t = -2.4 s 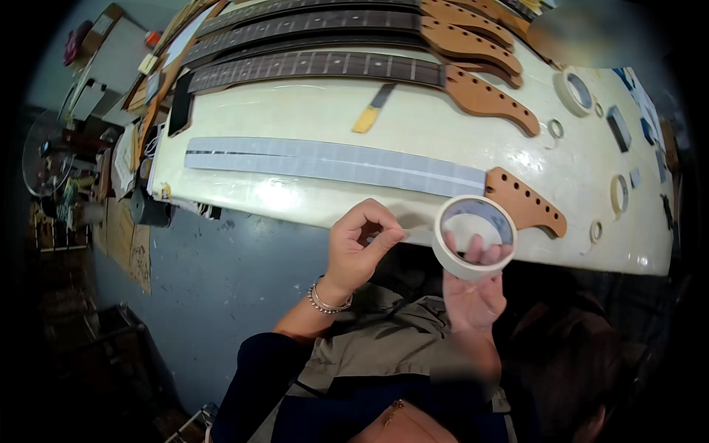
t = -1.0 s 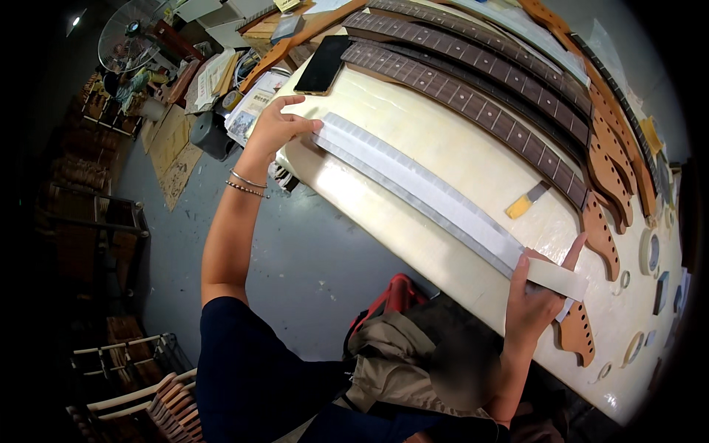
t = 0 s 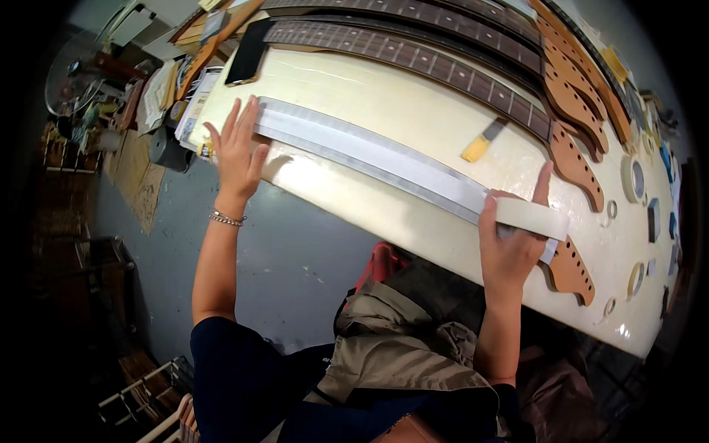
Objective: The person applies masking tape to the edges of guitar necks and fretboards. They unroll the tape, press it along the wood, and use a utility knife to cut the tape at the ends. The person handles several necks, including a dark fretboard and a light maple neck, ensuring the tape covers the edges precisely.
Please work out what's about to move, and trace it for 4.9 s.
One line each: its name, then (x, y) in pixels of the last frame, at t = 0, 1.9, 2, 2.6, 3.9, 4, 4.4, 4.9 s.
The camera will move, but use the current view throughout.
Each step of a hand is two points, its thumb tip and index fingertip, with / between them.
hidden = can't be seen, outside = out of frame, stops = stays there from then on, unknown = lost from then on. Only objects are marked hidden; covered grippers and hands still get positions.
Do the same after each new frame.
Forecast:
wooden guitar neck with taped fretboard: (415, 172) (415, 172) (415, 172) (415, 172) (415, 172) (415, 172) (429, 155) (409, 145)
wide white masking tape roll: (532, 218) (524, 212) (523, 212) (518, 211) (584, 171) stops
blade knife with yellow taped handle: (484, 141) (382, 169) (382, 171) (421, 204) (427, 118) stops
left hand: (269, 143)/(258, 101) (384, 177)/(372, 154) (385, 178)/(373, 153) (427, 202)/(427, 169) (419, 106)/(424, 72) (449, 139)/(455, 92) (464, 170)/(462, 114) (301, 94)/(291, 61)
right hand: (493, 204)/(525, 172) (490, 198)/(499, 164) (489, 198)/(498, 164) (482, 199)/(492, 166) (557, 231)/(581, 217) (548, 240)/(573, 227) (526, 242)/(550, 230) (515, 247)/(549, 231)

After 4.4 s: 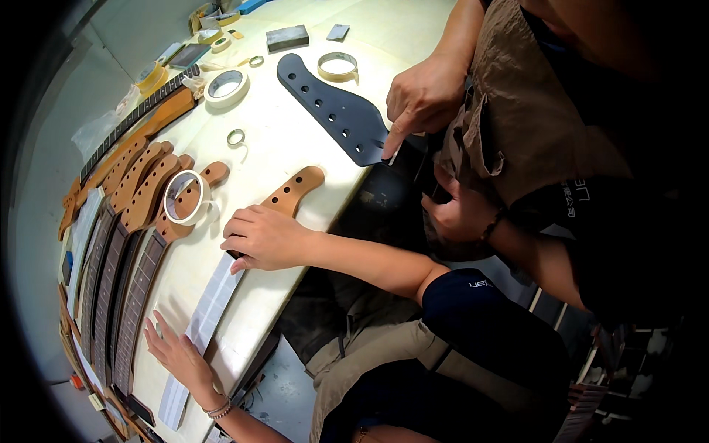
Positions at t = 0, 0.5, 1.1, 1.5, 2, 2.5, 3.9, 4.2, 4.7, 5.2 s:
wooden guitar neck with taped fretboard: (216, 297) (215, 302) (281, 339) (216, 342) (196, 347) (192, 329) (174, 287) (192, 250) (185, 331) (193, 391)
left hand: (183, 332)/(155, 314) (157, 394)/(140, 389) (187, 421)/(187, 411) (170, 416)/(148, 366) unknown
right hand: (239, 275)/(230, 247) (249, 279)/(233, 246) (290, 321)/(278, 320) (360, 307)/(335, 299) (360, 307)/(332, 301) (359, 307)/(331, 303) (356, 323)/(344, 314) (322, 330)/(305, 316) (324, 336)/(315, 322) (338, 264)/(345, 249)

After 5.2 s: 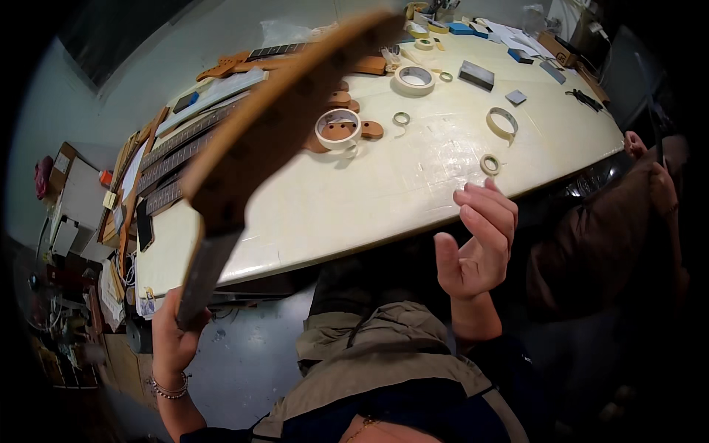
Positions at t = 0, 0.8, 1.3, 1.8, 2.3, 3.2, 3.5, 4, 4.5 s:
wooden guitar neck with taped fretboard: (213, 253) (168, 257) (227, 374) (335, 280) (300, 255) (340, 228) (332, 222) (328, 221) (326, 214)
small thin tape roll with green core: (401, 119) (401, 119) (401, 119) hidden hidden (409, 114) (423, 191) (387, 208) (366, 207)
left hand: (203, 312)/(195, 300) (183, 289)/(211, 239) (249, 387)/(235, 294) (289, 312)/(327, 258) (336, 285)/(345, 271) (352, 255)/(327, 255) (321, 210)/(299, 191) (309, 180)/(295, 149) (330, 230)/(317, 224)
right hand: (438, 225)/(456, 210) (417, 181)/(420, 187) (408, 170)/(413, 178) (407, 171)/(412, 172) (415, 176)/(424, 183) (415, 112)/(409, 115) (438, 192)/(418, 188) (373, 224)/(378, 188) (334, 226)/(357, 183)

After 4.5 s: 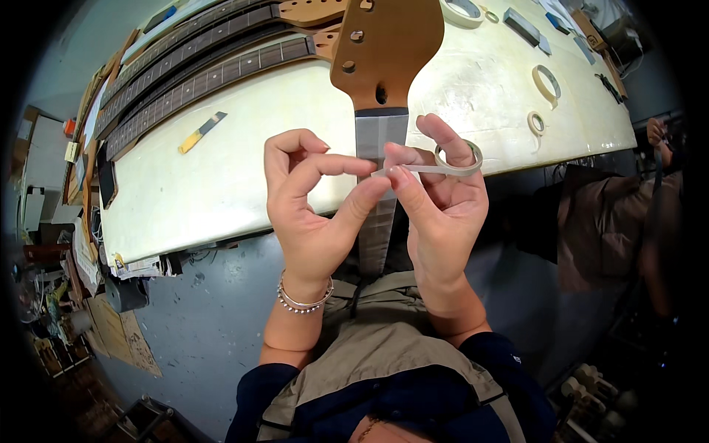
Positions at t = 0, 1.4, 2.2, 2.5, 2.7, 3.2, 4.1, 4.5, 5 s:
blade knife with yellow taped handle: (203, 132) (203, 132) (203, 132) (203, 132) (203, 132) (203, 132) (392, 170) stops
small thin tape roll with green core: (458, 157) (459, 100) (510, 130) (502, 130) (484, 132) (485, 127) (475, 129) (472, 130) (444, 269)
left hand: (386, 180)/(363, 168) (347, 115)/(342, 80) (352, 124)/(333, 88) (350, 125)/(331, 89) (380, 108)/(324, 66) (217, 120)/(213, 115) (383, 147)/(372, 155) (385, 141)/(374, 150) (379, 140)/(366, 153)
right hand: (394, 176)/(431, 115) (383, 113)/(440, 49) (459, 117)/(520, 97) (454, 119)/(500, 94) (441, 122)/(456, 107) (447, 117)/(496, 92) (435, 117)/(481, 84) (434, 119)/(479, 85) (401, 238)/(419, 222)

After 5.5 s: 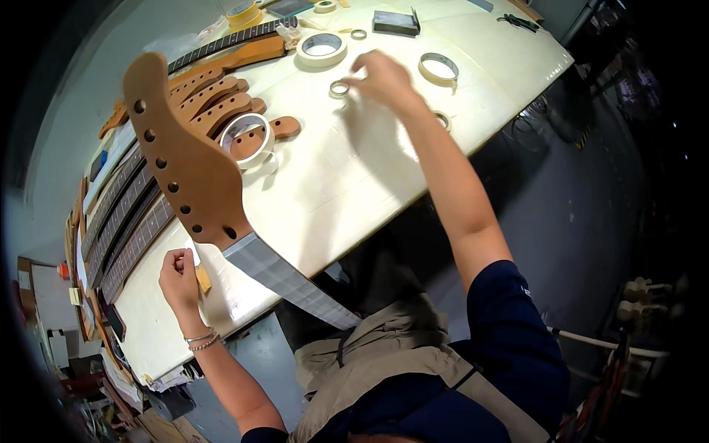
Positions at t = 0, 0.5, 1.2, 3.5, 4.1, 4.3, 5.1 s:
blade knife with yellow taped handle: (201, 272) (190, 265) (181, 281) (207, 282) (272, 273) (275, 275) (192, 272)
large slim beige tape roll: (439, 70) (360, 107) (320, 262) (340, 197) (345, 198) (352, 199) (399, 58)
left hand: (189, 250)/(184, 253) (194, 270)/(194, 274) (275, 289)/(268, 290) (200, 273)/(189, 266) (263, 251)/(264, 259) (264, 248)/(264, 259) (178, 256)/(176, 263)
right hand: (343, 85)/(356, 69) (390, 119)/(376, 82) (357, 290)/(335, 209) (297, 203)/(286, 166) (298, 204)/(289, 168) (299, 205)/(291, 167) (389, 66)/(391, 51)

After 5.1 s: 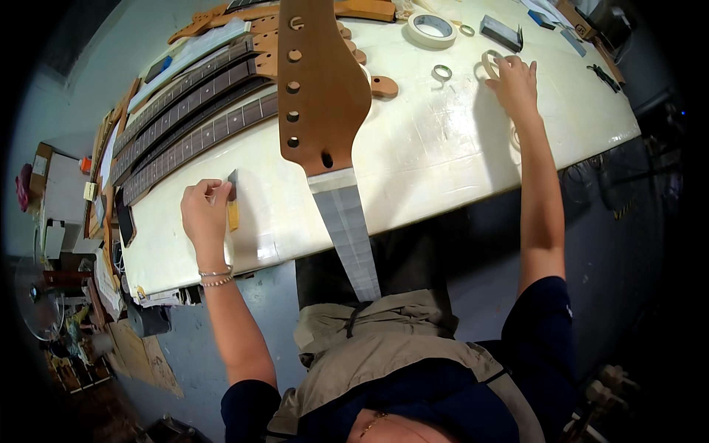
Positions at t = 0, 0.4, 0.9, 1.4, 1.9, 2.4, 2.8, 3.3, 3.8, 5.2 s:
wooden guitar neck with taped fretboard: (338, 208) (338, 209) (341, 216) (320, 196) (326, 199) (349, 221) (309, 202) (317, 198) (293, 214) (293, 214)
small cream tape roll: (516, 137) (516, 137) (516, 137) (516, 137) (516, 137) (516, 137) (516, 137) (520, 139) (387, 240) (516, 162)
left hand: (222, 179)/(216, 186) (283, 163)/(314, 151) (333, 205)/(316, 157) (315, 205)/(297, 168) (269, 215)/(216, 191) (230, 273)/(210, 248) (209, 259)/(202, 232) (229, 238)/(209, 222) (277, 237)/(264, 232) (187, 263)/(191, 264)
right hand: (484, 70)/(490, 58) (352, 157)/(324, 160) (332, 183)/(334, 154) (332, 238)/(338, 200) (335, 229)/(339, 196) (255, 282)/(254, 275) (292, 231)/(306, 215) (517, 139)/(523, 140) (392, 258)/(364, 230) (517, 160)/(527, 140)

